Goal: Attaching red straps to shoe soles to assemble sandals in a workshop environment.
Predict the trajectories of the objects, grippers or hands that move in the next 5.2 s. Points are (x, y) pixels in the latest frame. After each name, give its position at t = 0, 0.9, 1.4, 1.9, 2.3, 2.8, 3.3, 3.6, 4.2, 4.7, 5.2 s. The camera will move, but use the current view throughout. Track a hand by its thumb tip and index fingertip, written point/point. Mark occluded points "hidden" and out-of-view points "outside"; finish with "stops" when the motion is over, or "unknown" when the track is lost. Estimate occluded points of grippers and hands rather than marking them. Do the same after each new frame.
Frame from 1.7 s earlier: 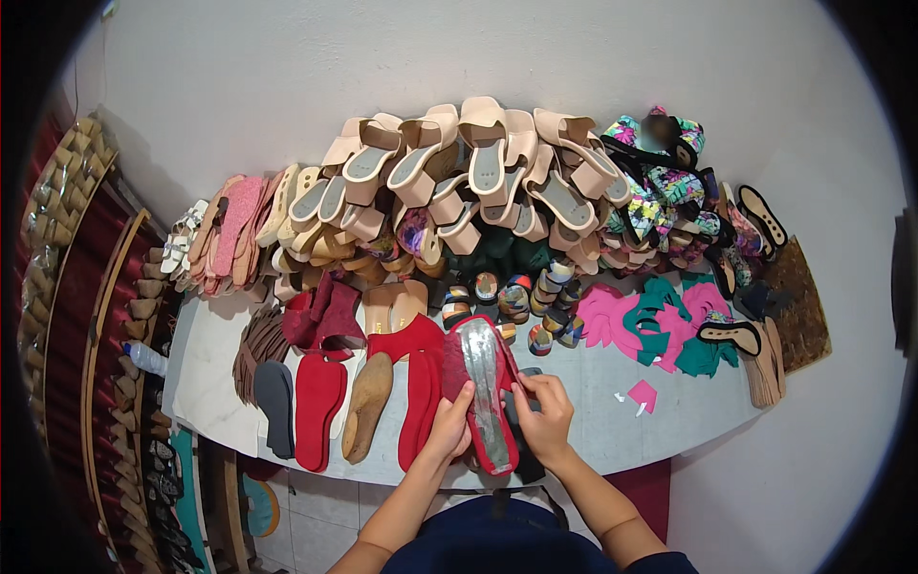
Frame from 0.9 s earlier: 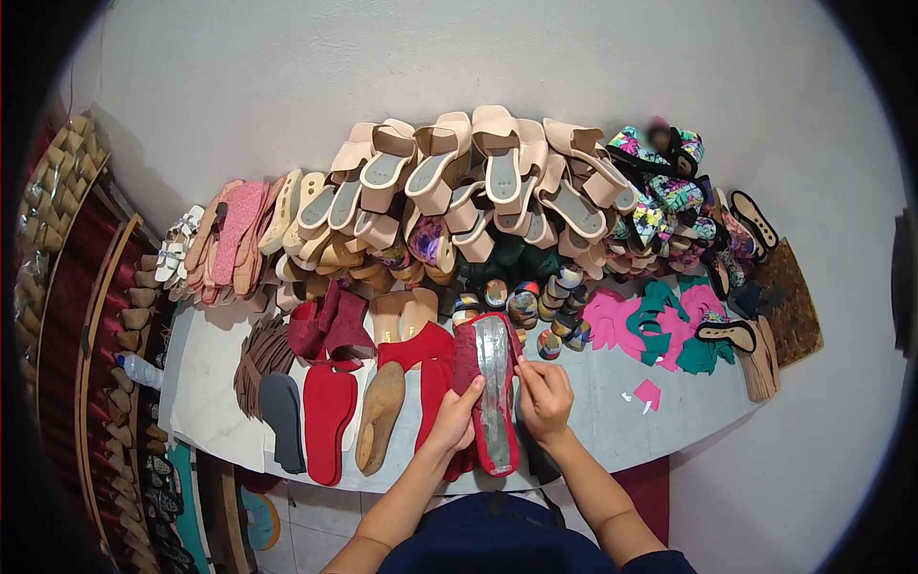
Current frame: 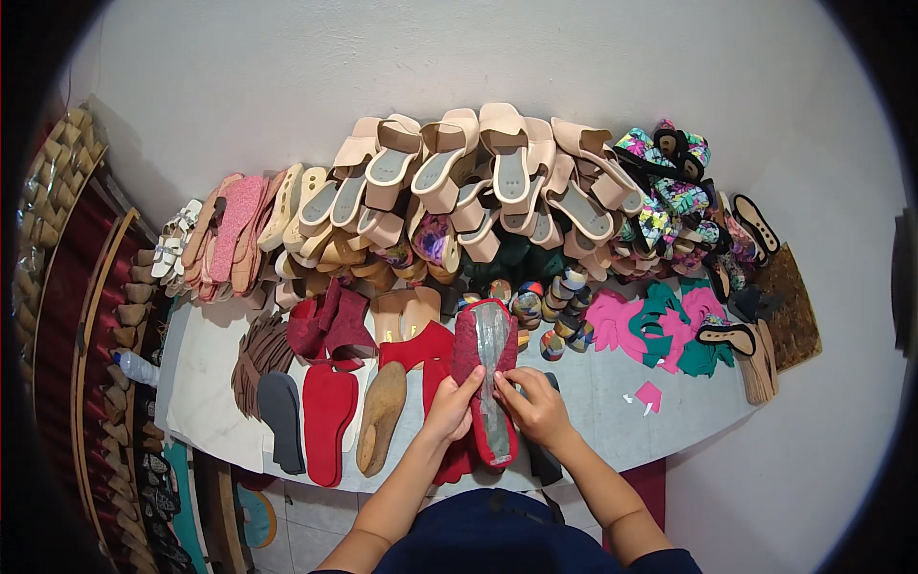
red sandal with maroon strap: (489, 382) (498, 387) (496, 391) (508, 397) (506, 396) (505, 391) (509, 401) (510, 404) (496, 413) (464, 399) (483, 398)
dark grey outsole: (542, 438) (542, 438) (542, 438) (542, 438) (542, 438) (542, 438) (542, 438) (542, 438) (542, 438) (542, 438) (557, 415)
left hand: (477, 369)/(488, 361) (501, 396)/(499, 367) (504, 404)/(496, 364) (514, 414)/(506, 373) (504, 407)/(507, 382) (495, 389)/(505, 375) (507, 407)/(506, 395) (501, 405)/(503, 393) (481, 405)/(494, 397) (446, 403)/(476, 397) (460, 393)/(492, 395)
right hand: (501, 397)/(501, 376) (545, 343)/(541, 331) (527, 339)/(537, 336) (545, 314)/(543, 315) (548, 313)/(551, 320) (572, 300)/(539, 305) (507, 318)/(520, 336) (528, 295)/(515, 334) (568, 302)/(536, 318) (543, 385)/(566, 371) (531, 425)/(569, 400)

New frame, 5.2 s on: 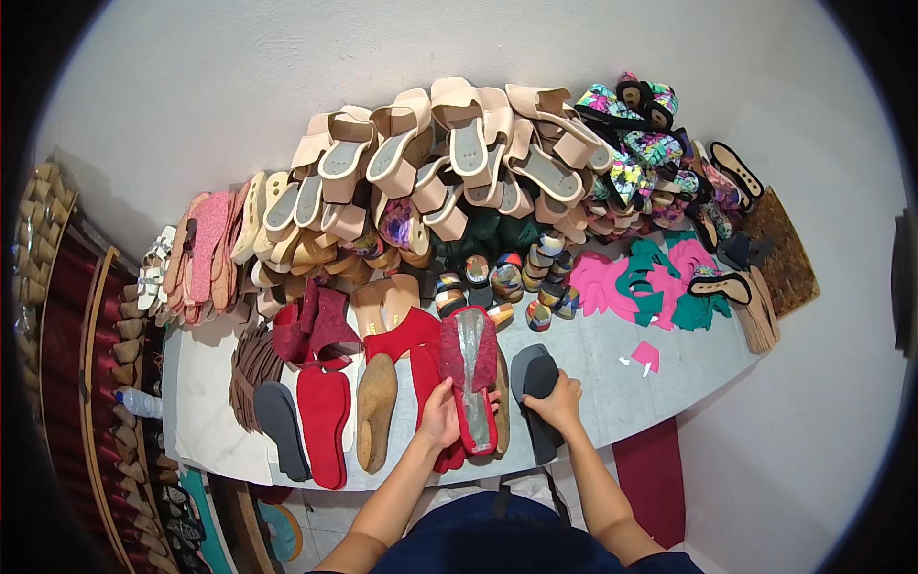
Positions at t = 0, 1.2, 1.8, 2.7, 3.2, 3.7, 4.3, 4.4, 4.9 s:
red sandal with maroon strap: (472, 379) (547, 353) (548, 347) (572, 344) (562, 342) (558, 374) (561, 361) (560, 358) (565, 346)
dark grey outsole: (541, 390) (646, 336) (650, 323) (676, 322) (653, 324) (645, 328) (655, 323) (656, 324) (663, 324)
left hand: (448, 377)/(481, 374) (538, 355)/(567, 345) (577, 359)/(564, 340) (592, 375)/(578, 341) (586, 371)/(572, 341) (573, 370)/(565, 350) (587, 367)/(574, 347) (588, 367)/(575, 347) (587, 369)/(571, 338)
right hand: (528, 401)/(564, 370) (592, 315)/(594, 305) (587, 315)/(588, 301) (592, 268)/(594, 292) (582, 255)/(578, 289) (571, 267)/(579, 284) (570, 272)/(582, 284) (571, 273)/(582, 283) (583, 267)/(576, 284)

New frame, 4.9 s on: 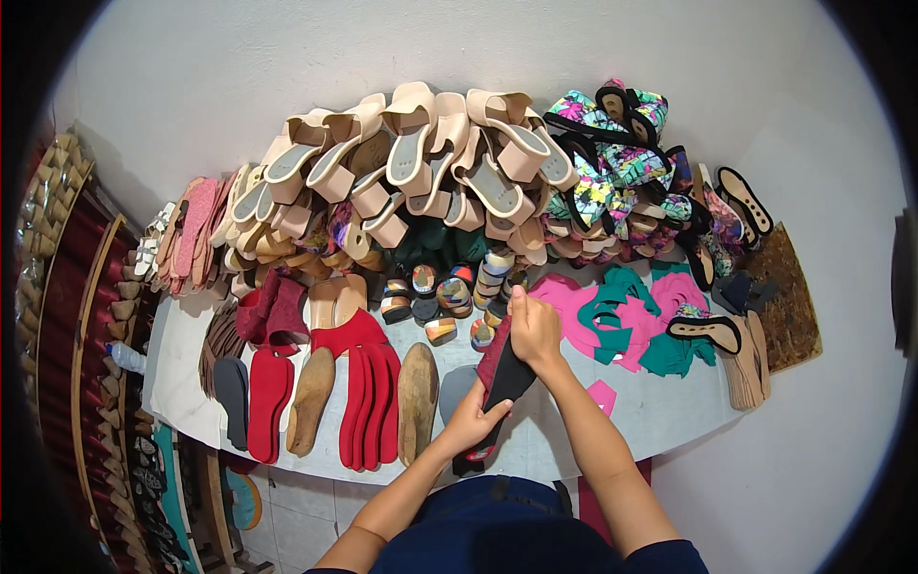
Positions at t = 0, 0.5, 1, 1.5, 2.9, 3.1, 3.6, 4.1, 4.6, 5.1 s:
red sandal with maroon strap: (488, 373) (488, 370) (501, 379) (490, 359) (506, 396) (503, 407) (519, 413) (508, 411) (515, 411) (513, 422)
left hand: (511, 402)/(502, 365) (510, 402)/(503, 364) (505, 421)/(516, 409) (481, 395)/(465, 373) (503, 423)/(513, 410) (502, 432)/(509, 424) (504, 448)/(510, 447) (506, 450)/(510, 444) (516, 446)/(519, 442) (514, 447)/(514, 443)
right hand: (516, 291)/(513, 308) (523, 273)/(512, 311) (535, 274)/(521, 316) (538, 311)/(515, 308) (517, 338)/(514, 332) (518, 352)/(514, 345) (528, 363)/(529, 359) (506, 360)/(512, 355) (512, 357)/(524, 352) (474, 349)/(496, 331)

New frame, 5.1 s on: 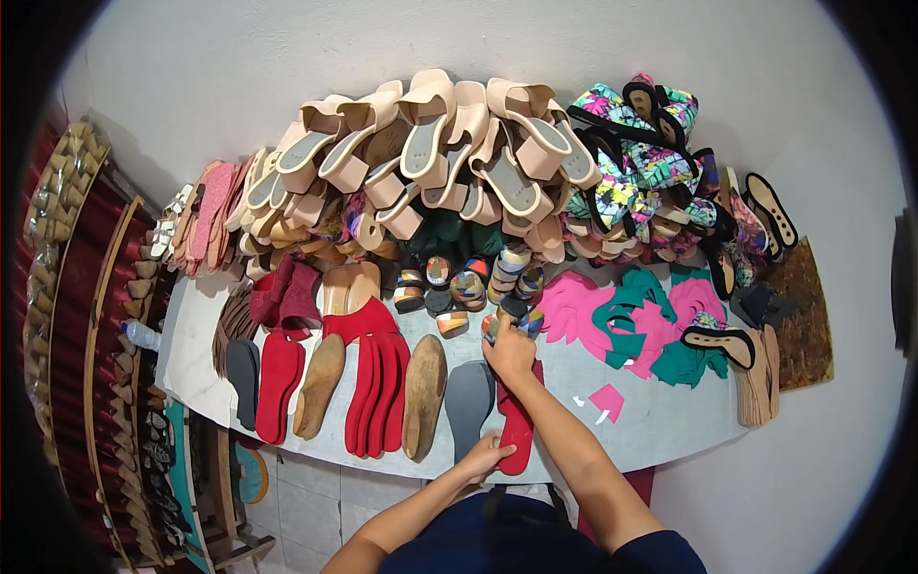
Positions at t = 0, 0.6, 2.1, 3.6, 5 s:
multicolored block heel: (491, 329) (568, 412) hidden hidden hidden
left hand: (515, 444)/(516, 440) (514, 442)/(516, 444) (513, 436)/(501, 438) (506, 439)/(500, 438) (506, 356)/(512, 341)
right hand: (483, 343)/(506, 326) (556, 419)/(581, 409) (511, 466)/(529, 452) (523, 446)/(531, 443) (535, 390)/(547, 361)

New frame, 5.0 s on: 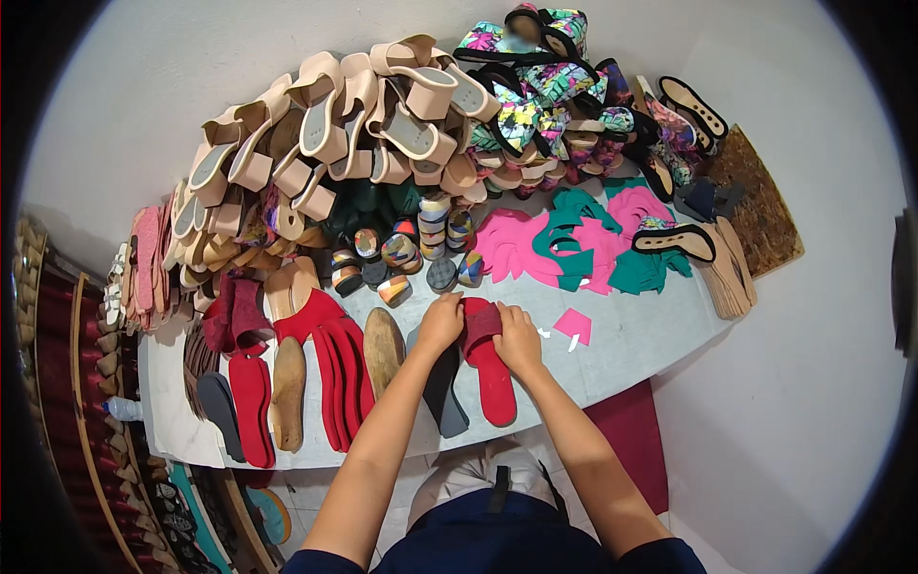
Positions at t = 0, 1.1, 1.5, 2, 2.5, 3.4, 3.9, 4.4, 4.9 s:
left hand: (459, 310)/(461, 293) (474, 307)/(475, 300) (474, 309)/(475, 303) (477, 307)/(476, 301) (456, 308)/(457, 297) (446, 306)/(489, 307) (436, 321)/(447, 316) (457, 354)/(453, 341) (477, 369)/(464, 357)
right hand: (498, 335)/(501, 303) (491, 301)/(487, 301) (488, 303)/(493, 309) (490, 304)/(499, 309) (496, 304)/(489, 311) (470, 301)/(469, 299) (465, 304)/(466, 301) (478, 302)/(478, 292) (499, 357)/(506, 339)

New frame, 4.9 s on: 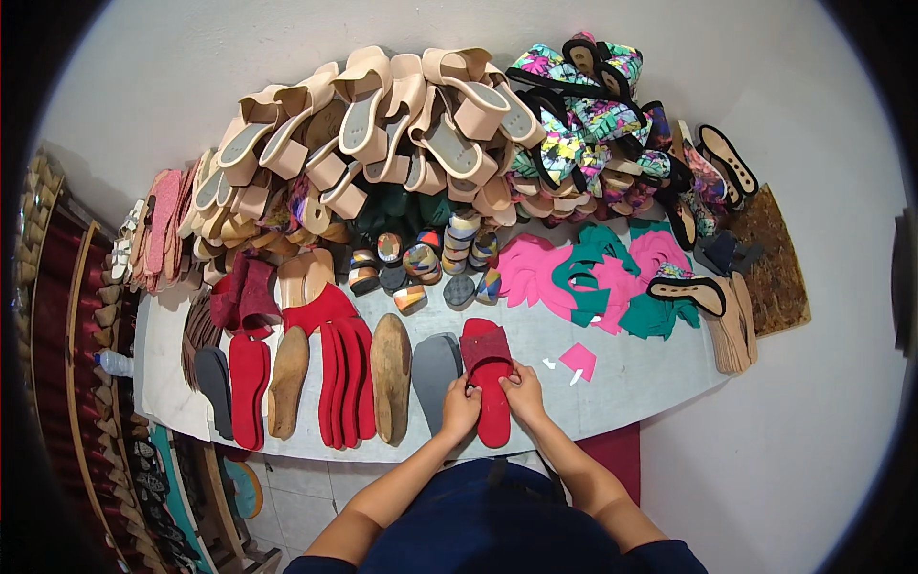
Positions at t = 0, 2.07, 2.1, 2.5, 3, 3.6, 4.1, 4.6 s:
red sandal with maroon strap: (489, 382) (490, 368) (490, 367) (496, 375) (497, 380) (482, 363) (340, 400) (210, 491)
left hand: (478, 388)/(467, 374) (495, 425)/(483, 399) (494, 425)/(484, 398) (490, 430)/(483, 404) (487, 439)/(480, 406) (480, 424)/(471, 397) (380, 459)/(368, 436) (244, 523)/(241, 513)
right hand: (501, 379)/(510, 361) (515, 384)/(504, 377) (527, 371)/(510, 366) (531, 314)/(509, 317) (514, 310)/(506, 309) (476, 290)/(474, 287) (302, 332)/(298, 329) (174, 453)/(171, 445)

